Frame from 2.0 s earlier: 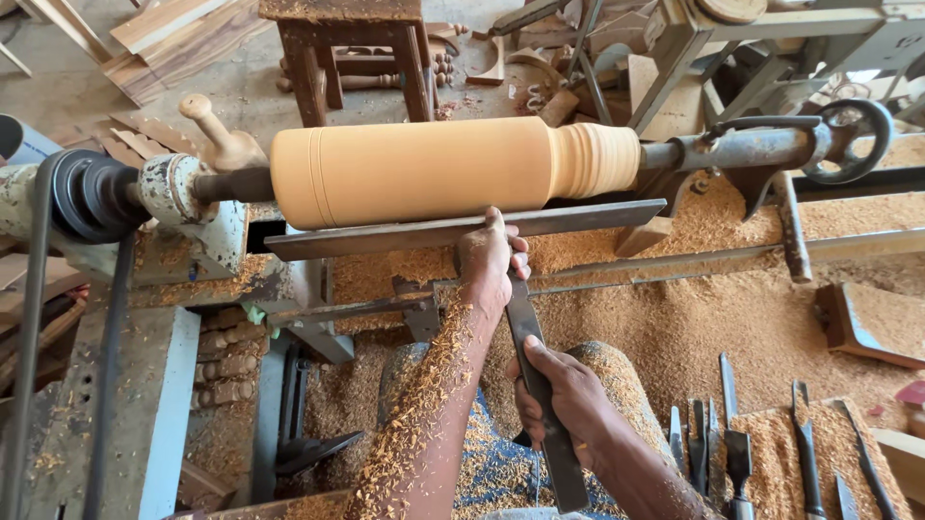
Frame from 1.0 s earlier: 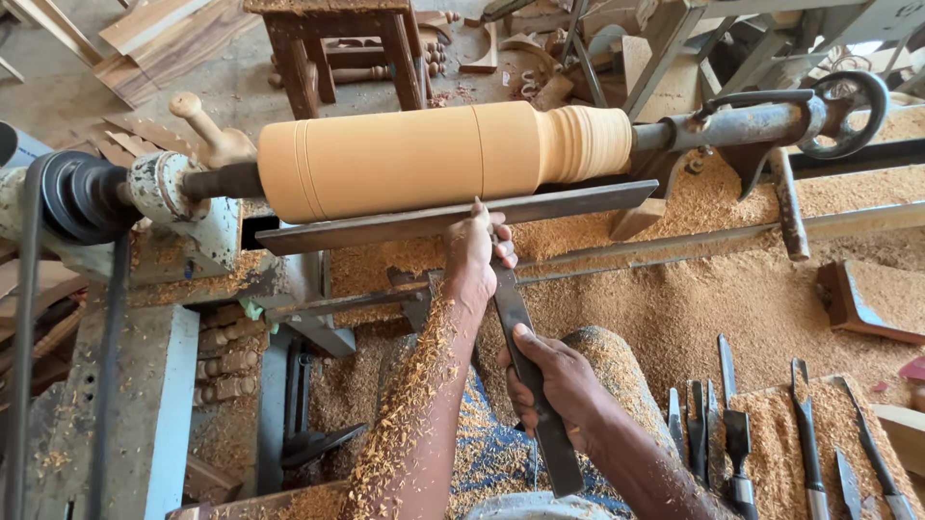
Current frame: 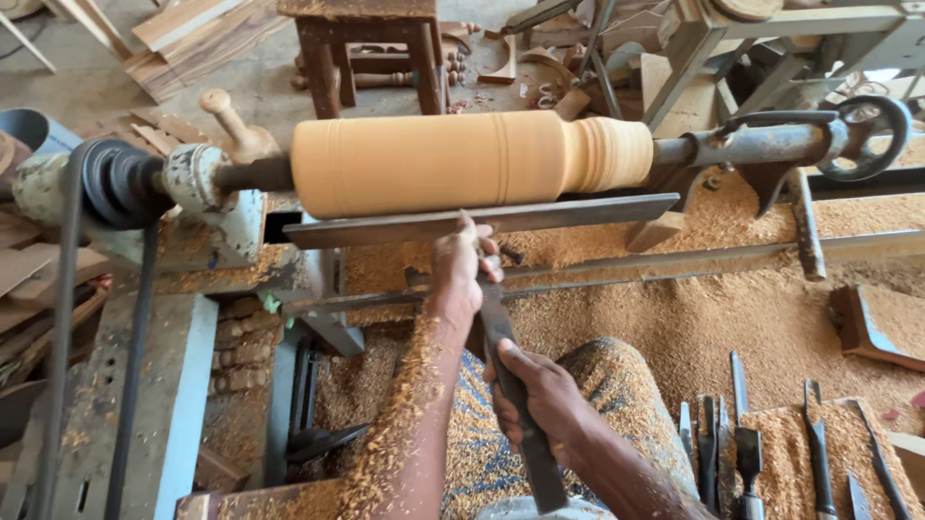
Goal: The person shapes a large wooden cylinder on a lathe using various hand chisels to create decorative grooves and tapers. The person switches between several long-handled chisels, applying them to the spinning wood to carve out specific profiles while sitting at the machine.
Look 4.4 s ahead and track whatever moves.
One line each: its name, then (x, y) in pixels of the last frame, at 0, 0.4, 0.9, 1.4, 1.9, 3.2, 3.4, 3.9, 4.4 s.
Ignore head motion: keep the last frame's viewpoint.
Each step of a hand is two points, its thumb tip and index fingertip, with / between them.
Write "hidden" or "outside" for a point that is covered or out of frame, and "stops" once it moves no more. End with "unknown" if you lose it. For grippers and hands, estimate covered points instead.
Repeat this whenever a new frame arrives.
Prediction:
flat pointed steel chisel: (509, 378) (478, 379) (482, 369) (483, 371) (480, 374) (493, 374) (492, 373) (493, 355) (558, 363)
left hand: (463, 214)/(489, 230) (436, 211)/(462, 228) (435, 205)/(460, 229) (438, 210)/(462, 228) (435, 210)/(461, 228) (447, 206)/(468, 231) (446, 208)/(467, 233) (447, 231)/(473, 234) (463, 291)/(479, 286)
right hand: (509, 341)/(490, 376) (467, 340)/(446, 377) (465, 335)/(445, 372) (467, 335)/(447, 370) (462, 333)/(444, 369) (478, 334)/(456, 369) (478, 332)/(457, 366) (495, 349)/(481, 385) (563, 371)/(558, 397)

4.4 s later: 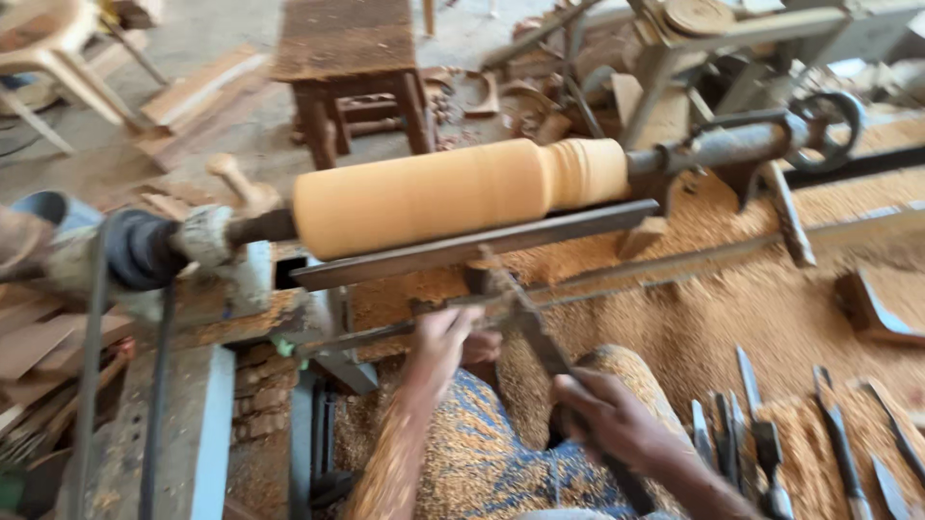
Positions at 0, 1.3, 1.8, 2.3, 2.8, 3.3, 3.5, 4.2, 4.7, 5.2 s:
flat pointed steel chisel: (564, 378) (805, 490) stops
long gouge with black handle: (750, 384) (750, 384) (750, 384) (750, 384) (750, 384) (750, 384) (750, 384) (752, 440) (912, 443) (835, 389)
right hand: (566, 384)/(565, 411) outside outside (732, 510)/(729, 486) outside/(716, 493) (845, 504)/(866, 492) outside/(922, 515) (739, 396)/(748, 400) (917, 398)/(914, 405) (906, 352)/(913, 340)

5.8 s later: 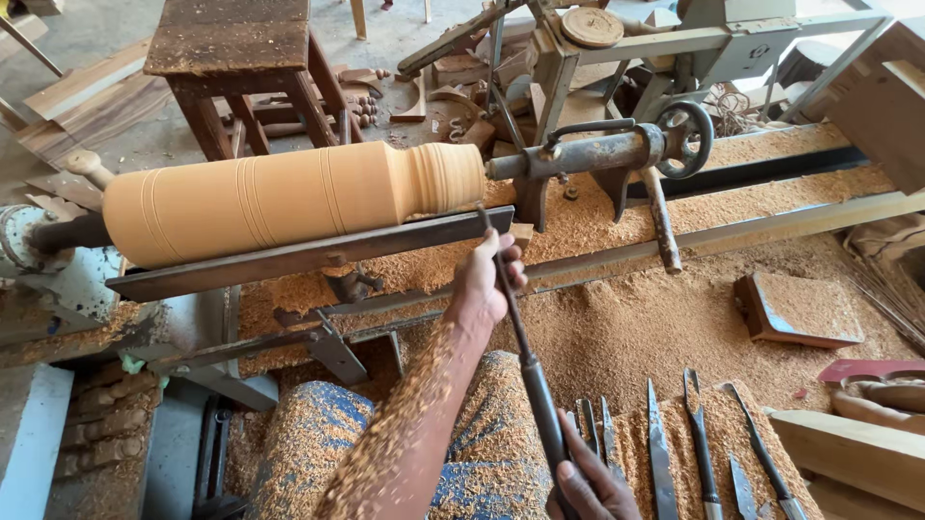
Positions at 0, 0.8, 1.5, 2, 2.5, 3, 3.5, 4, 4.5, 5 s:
long gouge with black handle: (532, 368) (541, 347) (542, 339) (541, 343) (548, 334) (530, 337) (535, 341) (533, 337) (537, 332) (528, 340)
left hand: (494, 232)/(513, 239) (478, 194)/(497, 227) (480, 192)/(498, 224) (472, 193)/(495, 224) (472, 192)/(492, 223) (473, 189)/(492, 219) (474, 192)/(490, 226) (462, 192)/(482, 228) (465, 194)/(486, 226) (474, 188)/(485, 221)
right hand: (559, 462)/(559, 417) (581, 427)/(573, 388) (581, 419)/(569, 382) (583, 415)/(572, 382) (596, 415)/(580, 376) (560, 424)/(556, 383) (587, 443)/(569, 412) (590, 431)/(575, 399) (603, 432)/(585, 395) (572, 443)/(568, 409)

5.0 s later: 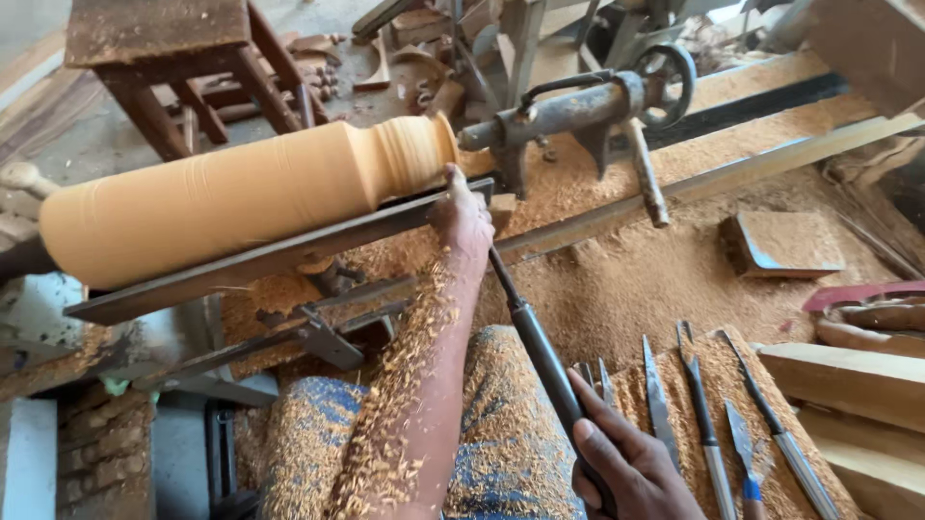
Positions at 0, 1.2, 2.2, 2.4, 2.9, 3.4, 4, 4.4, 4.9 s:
long gouge with black handle: (523, 318) (533, 315) (534, 329) (524, 328) (523, 329) (529, 318) (535, 322) (531, 336) (531, 324)
right hand: (579, 426)/(572, 388) (589, 426)/(584, 383) (602, 438)/(591, 396) (585, 441)/(578, 398) (585, 446)/(583, 409) (604, 441)/(587, 400) (603, 423)/(584, 387) (600, 453)/(587, 415) (604, 442)/(589, 403)

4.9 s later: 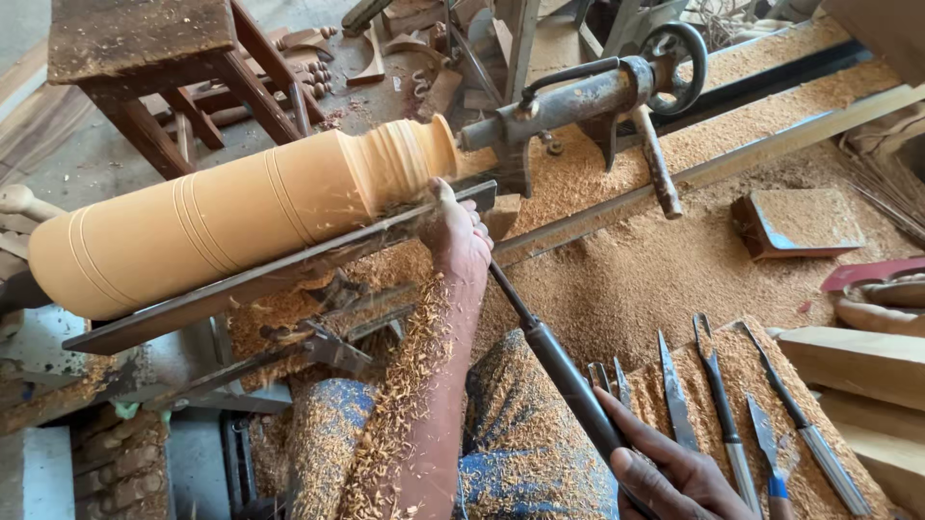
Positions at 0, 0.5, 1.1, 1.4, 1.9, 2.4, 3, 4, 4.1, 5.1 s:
long gouge with black handle: (536, 334) (534, 334) (529, 334) (517, 335) (512, 337) (521, 326) (528, 330) (526, 335) (529, 335) (511, 351)
left hand: (428, 179)/(464, 211) (428, 180)/(466, 211) (428, 182)/(460, 213) (432, 172)/(456, 210) (431, 172)/(450, 204) (434, 172)/(459, 203) (440, 171)/(459, 202) (443, 169)/(468, 199) (444, 169)/(468, 204) (420, 187)/(463, 213)
right hand: (620, 460)/(602, 416) (617, 459)/(594, 406) (604, 457)/(590, 408) (577, 467)/(569, 412) (574, 465)/(578, 410) (591, 460)/(583, 408) unknown

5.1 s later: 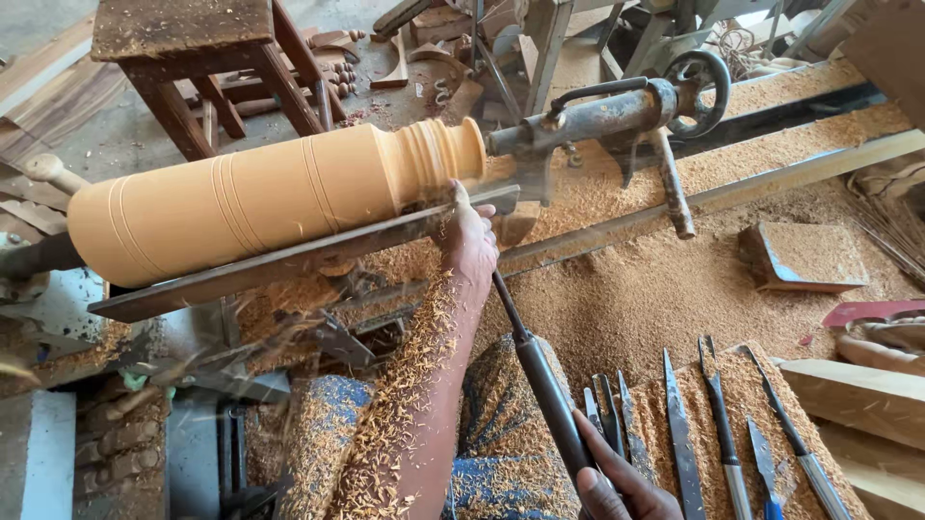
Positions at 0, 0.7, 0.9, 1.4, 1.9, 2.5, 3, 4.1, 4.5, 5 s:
long gouge with black handle: (528, 348) (529, 344) (533, 342) (534, 335) (536, 327) (541, 341) (547, 342) (540, 338) (537, 333) (538, 353)
right hand: (580, 463)/(580, 419) (582, 466)/(583, 417) (587, 463)/(592, 416) (593, 448)/(587, 399) (604, 450)/(591, 402) (610, 463)/(604, 420) (614, 459)/(608, 416) (611, 450)/(599, 411) (613, 458)/(599, 414) (606, 465)/(595, 417)

